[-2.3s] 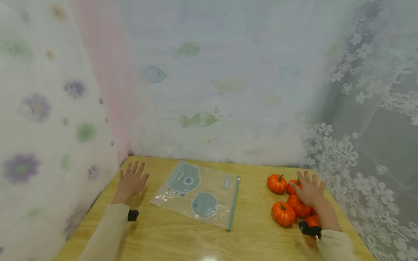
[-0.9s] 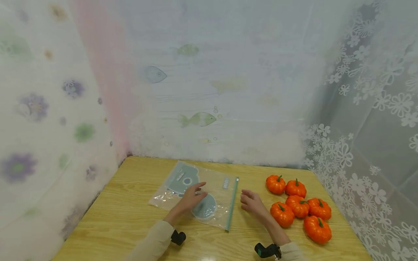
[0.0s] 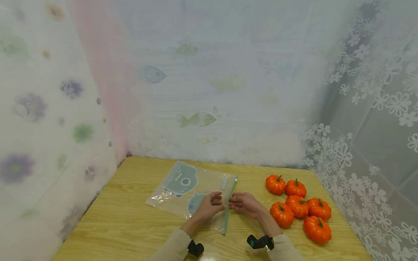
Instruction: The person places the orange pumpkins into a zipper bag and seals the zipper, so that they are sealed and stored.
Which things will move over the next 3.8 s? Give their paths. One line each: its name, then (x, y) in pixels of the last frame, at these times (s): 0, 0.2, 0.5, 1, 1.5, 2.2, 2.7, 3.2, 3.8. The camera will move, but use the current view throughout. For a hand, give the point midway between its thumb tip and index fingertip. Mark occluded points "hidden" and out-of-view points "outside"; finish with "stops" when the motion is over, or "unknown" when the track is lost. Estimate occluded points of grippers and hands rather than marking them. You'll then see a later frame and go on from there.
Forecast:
right hand: (230, 196) (228, 198) (226, 200) (226, 201) (227, 199) (225, 195) (225, 195) (223, 194) (222, 194)

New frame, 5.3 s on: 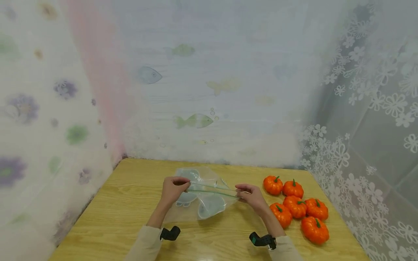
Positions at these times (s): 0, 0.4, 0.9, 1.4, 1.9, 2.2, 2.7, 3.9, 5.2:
left hand: (189, 182) (188, 184) (190, 188) (193, 184) (185, 183) (190, 184) (198, 182) (198, 176) (196, 175)
right hand: (235, 189) (233, 193) (225, 198) (223, 193) (228, 194) (229, 196) (234, 188) (274, 196) (277, 211)

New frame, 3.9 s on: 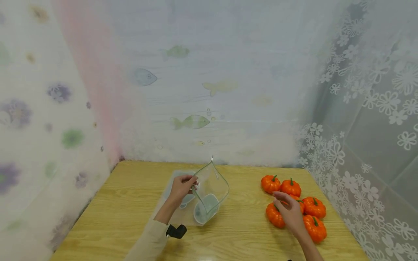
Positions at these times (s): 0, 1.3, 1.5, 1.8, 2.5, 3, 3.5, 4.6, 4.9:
small orange pumpkin: (276, 215) (276, 215) (276, 214) (276, 214) (271, 213) (267, 213) (263, 212) (247, 212) (240, 213)
right hand: (272, 196) (276, 211) (275, 211) (275, 212) (270, 212) (267, 212) (264, 210) (250, 210) (243, 212)

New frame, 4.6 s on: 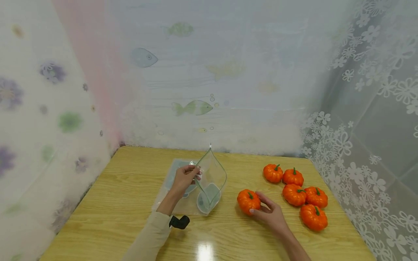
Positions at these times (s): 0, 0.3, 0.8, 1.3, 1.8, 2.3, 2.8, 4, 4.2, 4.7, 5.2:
small orange pumpkin: (249, 202) (242, 202) (236, 204) (233, 198) (227, 197) (219, 191) (218, 181) (220, 180) (220, 181) (219, 184) (216, 187)
left hand: (198, 167) (198, 169) (199, 168) (200, 169) (200, 169) (201, 171) (202, 171) (204, 172) stops
right hand: (251, 200) (244, 201) (239, 203) (236, 198) (230, 197) (221, 192) (220, 182) (222, 180) (221, 180) (219, 182) (217, 184)

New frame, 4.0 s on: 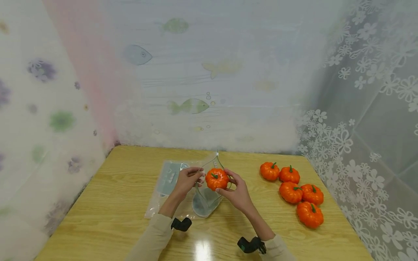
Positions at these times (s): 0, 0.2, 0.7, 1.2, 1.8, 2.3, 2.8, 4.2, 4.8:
small orange pumpkin: (217, 179) (217, 180) (216, 183) (213, 186) (207, 187) (203, 186) stops
right hand: (218, 179) (218, 179) (215, 181) (214, 183) (209, 182) (206, 182) (216, 183) (282, 182) (303, 194)

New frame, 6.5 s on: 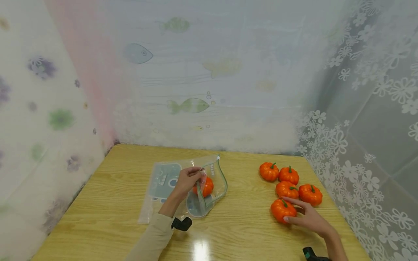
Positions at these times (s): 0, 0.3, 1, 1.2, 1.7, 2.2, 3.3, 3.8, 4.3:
small orange pumpkin: (283, 212) (278, 204) (266, 194) (262, 196) (252, 198) (247, 198) (237, 198) (232, 195) (227, 190)
right hand: (281, 205) (276, 199) (265, 192) (261, 193) (253, 195) (248, 195) (239, 195) (232, 193) (226, 188)

